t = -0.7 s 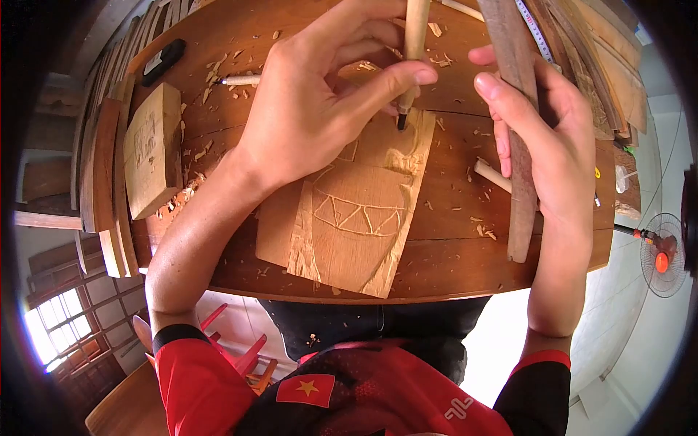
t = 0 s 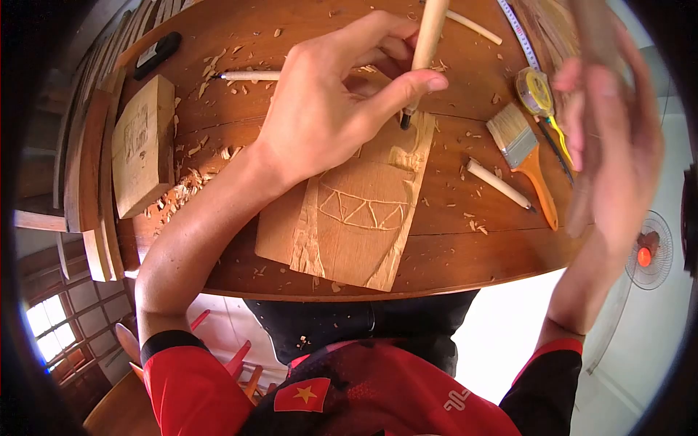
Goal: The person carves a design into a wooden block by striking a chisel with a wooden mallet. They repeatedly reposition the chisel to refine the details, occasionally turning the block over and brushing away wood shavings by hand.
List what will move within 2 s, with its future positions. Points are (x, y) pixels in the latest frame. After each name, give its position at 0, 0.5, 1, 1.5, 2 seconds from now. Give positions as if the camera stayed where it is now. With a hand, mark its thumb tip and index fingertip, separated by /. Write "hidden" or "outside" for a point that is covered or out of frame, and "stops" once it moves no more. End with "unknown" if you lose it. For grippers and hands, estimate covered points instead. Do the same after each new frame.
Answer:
wooden-handled carving chisel: (423, 57) (433, 65) (436, 72) (406, 112) (383, 187)
dark wooden mallet stick: (598, 82) (637, 93) (531, 72) (484, 121) (429, 276)
left hand: (424, 80)/(417, 46) (435, 102)/(420, 72) (432, 113)/(420, 83) (416, 136)/(411, 110) (399, 180)/(410, 157)
right hand: (597, 68)/(587, 13) (607, 128)/(595, 55) (570, 158)/(558, 45) (535, 233)/(554, 131) (487, 287)/(474, 282)

